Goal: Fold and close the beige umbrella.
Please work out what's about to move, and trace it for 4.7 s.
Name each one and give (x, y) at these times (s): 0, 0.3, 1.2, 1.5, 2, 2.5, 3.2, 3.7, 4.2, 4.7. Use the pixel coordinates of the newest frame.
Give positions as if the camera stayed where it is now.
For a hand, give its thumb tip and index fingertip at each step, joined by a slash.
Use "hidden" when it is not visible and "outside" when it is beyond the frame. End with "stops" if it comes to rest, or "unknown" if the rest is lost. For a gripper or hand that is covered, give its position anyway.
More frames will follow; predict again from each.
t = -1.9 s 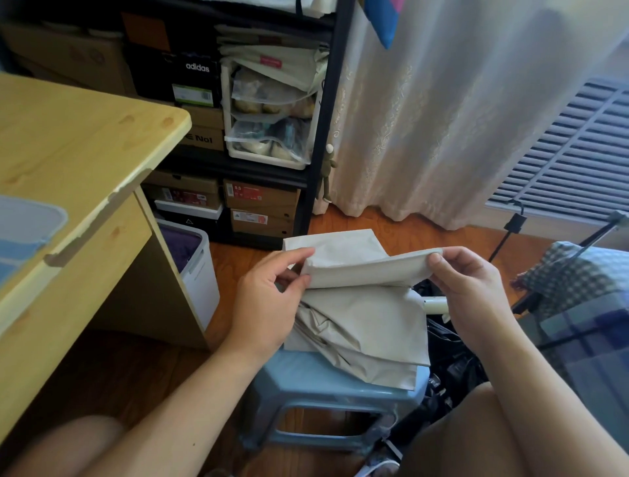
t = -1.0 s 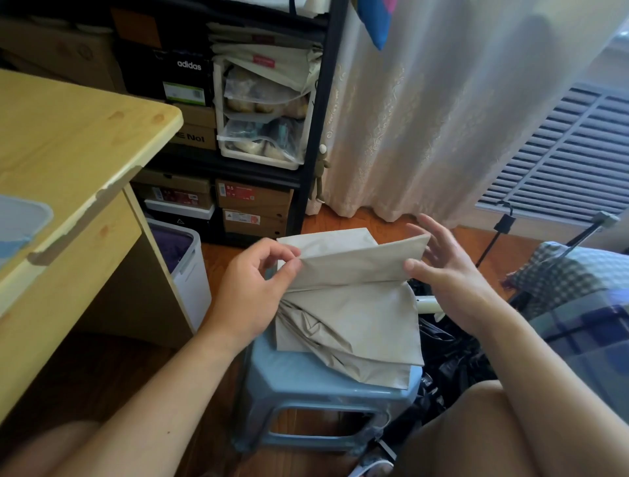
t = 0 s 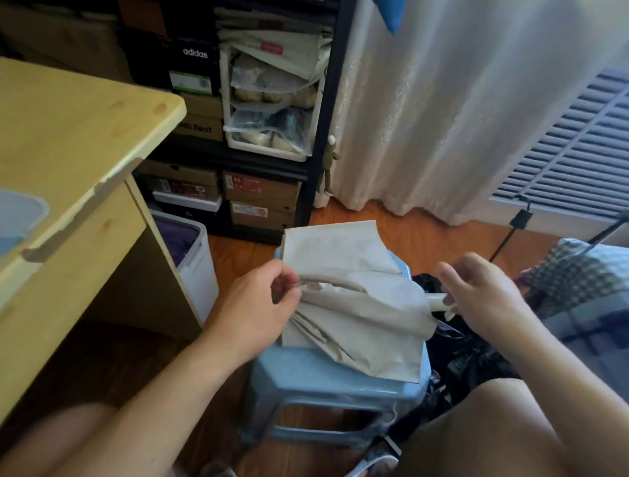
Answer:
beige folding umbrella: (359, 298) (362, 308) (372, 312) (370, 312) (370, 313) (369, 315) (359, 292) (357, 291) (360, 292) (365, 302)
left hand: (298, 286)/(298, 285) (311, 299)/(320, 287) (312, 301)/(324, 269) (309, 295)/(314, 267) (315, 300)/(310, 263) (312, 295)/(314, 285) (302, 226)/(302, 222) (291, 234)/(289, 214) (318, 268)/(322, 269) (330, 333)/(332, 312)
right hand: (438, 263)/(444, 281) (424, 311)/(421, 297) (449, 289)/(447, 286) (441, 288)/(436, 268) (441, 307)/(439, 280) (444, 298)/(447, 291) (401, 248)/(396, 253) (386, 235)/(387, 238) (398, 242)/(402, 242) (439, 313)/(439, 335)

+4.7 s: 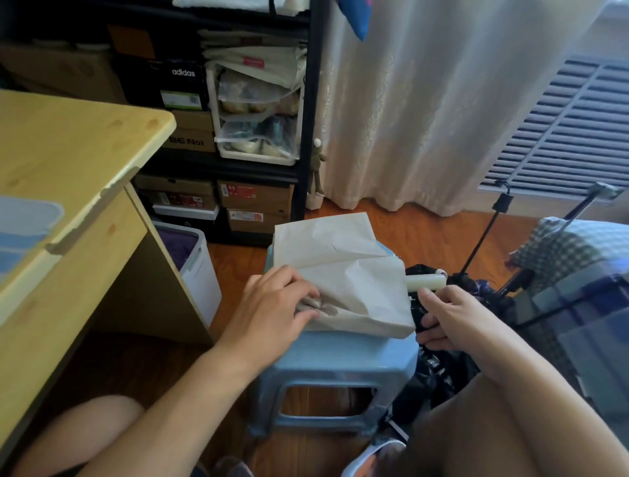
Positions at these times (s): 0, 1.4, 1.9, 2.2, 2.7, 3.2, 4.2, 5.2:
beige folding umbrella: (349, 283) (353, 283) (356, 285) (354, 286) (354, 285) (350, 285) (341, 272) (349, 278)
left hand: (319, 313)/(319, 294) (293, 275)/(286, 256) (304, 289)/(305, 258) (299, 283)/(299, 255) (299, 284)/(297, 253) (291, 279)/(291, 256) (281, 221)/(280, 217) (307, 270)/(278, 230)
right hand: (417, 288)/(420, 309) (427, 264)/(442, 271) (429, 264)/(434, 264) (428, 262)/(433, 261) (427, 261)/(434, 261) (413, 273)/(415, 250) (373, 235)/(366, 232) (425, 267)/(421, 269)

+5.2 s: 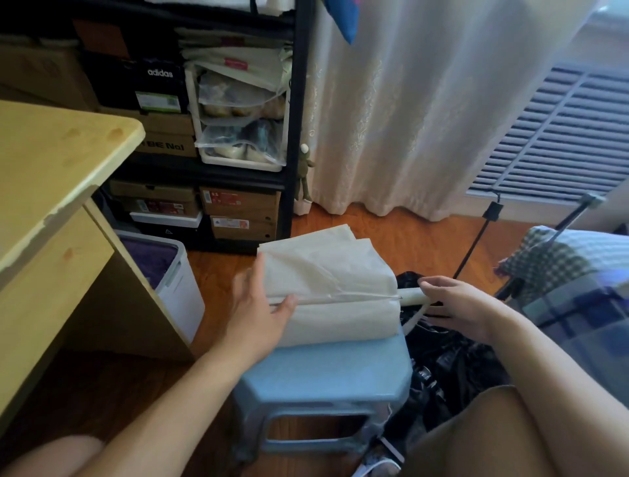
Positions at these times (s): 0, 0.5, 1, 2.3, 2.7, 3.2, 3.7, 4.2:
beige folding umbrella: (339, 298) (334, 302) (331, 303) (331, 297) (334, 299) (339, 319) stops
left hand: (294, 292)/(262, 247) (293, 285)/(286, 269) (290, 315)/(279, 312) (313, 310)/(313, 277) (262, 278)/(267, 268) (271, 323)/(272, 313) (274, 293)/(273, 282) (278, 291)/(268, 286)
right hand: (419, 284)/(414, 285) (374, 253)/(389, 230) (382, 318)/(365, 284) (381, 253)/(386, 253) (427, 292)/(418, 293) (433, 285)/(439, 302) (383, 283)/(394, 247) (380, 236)/(375, 238)

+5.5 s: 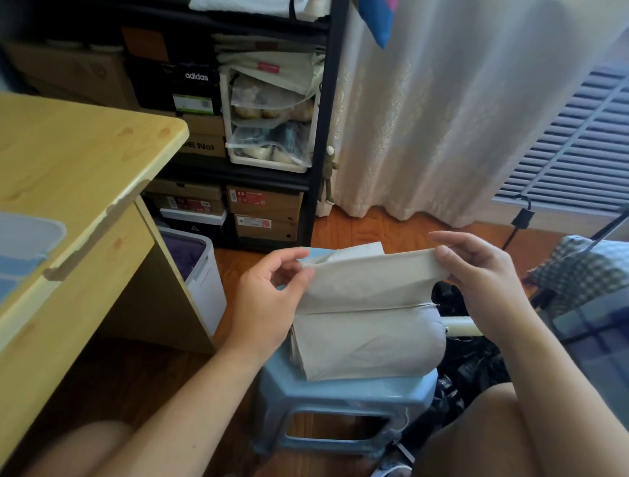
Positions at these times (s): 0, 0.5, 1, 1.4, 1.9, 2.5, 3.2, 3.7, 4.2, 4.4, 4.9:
beige folding umbrella: (369, 320) (369, 318) (366, 312) (370, 314) (369, 321) (369, 320) (353, 310) (322, 326) (327, 315) (328, 315) (334, 336)
left hand: (308, 264)/(307, 248) (301, 261)/(305, 260) (297, 249)/(298, 241) (334, 303)/(323, 273) (295, 255)/(301, 269) (314, 314)/(292, 285) (366, 356)/(379, 385) (274, 361)/(254, 355) (278, 354)/(260, 349) (276, 345)/(263, 355) (273, 364)/(276, 342)
right hand: (437, 247)/(429, 236) (431, 241)/(427, 228) (394, 262)/(395, 265) (457, 250)/(451, 267) (466, 294)/(462, 294) (455, 345)/(440, 318) (382, 371)/(365, 409) (440, 315)/(438, 325) (384, 360)/(405, 370) (388, 363)/(394, 365) (399, 366)/(382, 345)

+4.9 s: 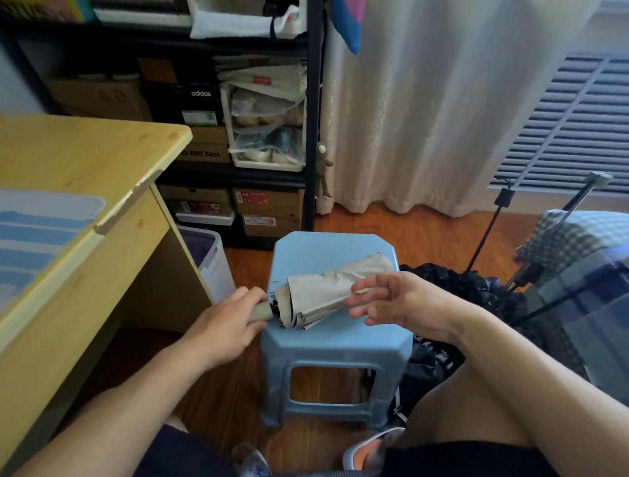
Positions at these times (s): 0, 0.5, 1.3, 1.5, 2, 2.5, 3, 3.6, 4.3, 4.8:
beige folding umbrella: (319, 296) (326, 305) (336, 308) (336, 308) (336, 309) (332, 306) (323, 303) (323, 309) (316, 312) (316, 314)
left hand: (268, 320)/(270, 302) (273, 324)/(278, 303) (322, 297)/(314, 291) (307, 292)/(304, 294) (300, 283)/(296, 297) (298, 280)/(294, 288) (301, 281)/(298, 286) (267, 334)/(257, 326) (259, 332)/(255, 324) (255, 332)/(256, 323)
right hand: (367, 310)/(354, 296) (348, 313)/(347, 315) (387, 294)/(385, 286) (400, 313)/(400, 297) (396, 279)/(403, 289) (379, 366)/(369, 350) (354, 301)/(355, 305) (346, 317)/(344, 317) (349, 305)/(346, 305) (343, 308)/(349, 296)

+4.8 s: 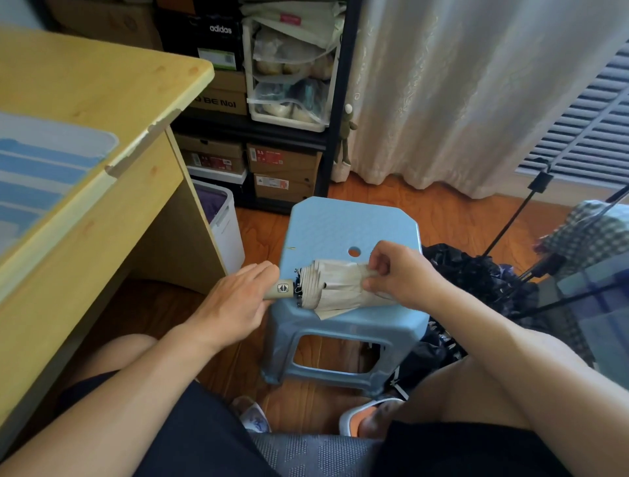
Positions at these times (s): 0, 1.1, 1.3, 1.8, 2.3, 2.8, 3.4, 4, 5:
beige folding umbrella: (334, 286) (349, 288) (348, 288) (348, 286) (348, 286) (343, 272) stops
left hand: (268, 297)/(271, 289) (330, 280)/(324, 263) (327, 282)/(321, 265) (324, 278)/(321, 261) (326, 277)/(323, 260) (325, 248)/(325, 253) stops
right hand: (362, 282)/(370, 271) (416, 287)/(420, 282) (411, 294)/(427, 291) (414, 289)/(428, 298) (417, 284)/(425, 291) (418, 271)/(425, 269) (415, 268)/(422, 275) (415, 270)/(425, 280) (413, 268)/(422, 271)

